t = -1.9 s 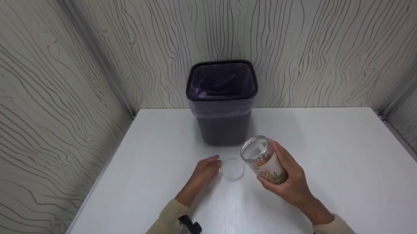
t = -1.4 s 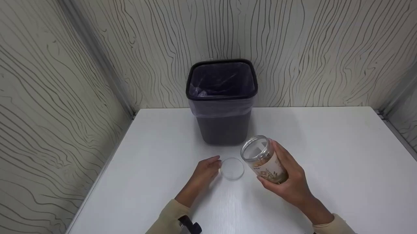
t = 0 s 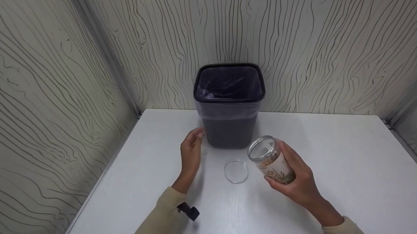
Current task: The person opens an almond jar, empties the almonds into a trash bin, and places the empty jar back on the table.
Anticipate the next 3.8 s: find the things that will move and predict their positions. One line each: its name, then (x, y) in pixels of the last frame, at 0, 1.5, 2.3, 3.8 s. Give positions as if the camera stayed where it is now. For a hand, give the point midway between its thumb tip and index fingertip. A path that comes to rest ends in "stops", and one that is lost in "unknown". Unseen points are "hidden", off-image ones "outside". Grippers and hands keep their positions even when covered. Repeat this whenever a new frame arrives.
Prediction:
clear almond jar with white label: (272, 161) (272, 160) (270, 160) (278, 147)
left hand: (207, 136) (204, 86) stops
right hand: (278, 167) (278, 167) (277, 168) (284, 153)

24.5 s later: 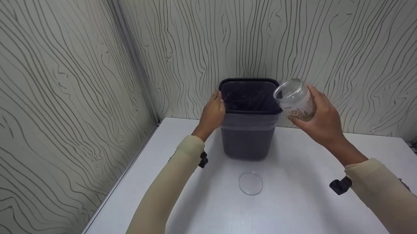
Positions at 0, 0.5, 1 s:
clear almond jar with white label: (295, 101) (298, 111) (299, 122)
right hand: (303, 108) (304, 119) (305, 131)

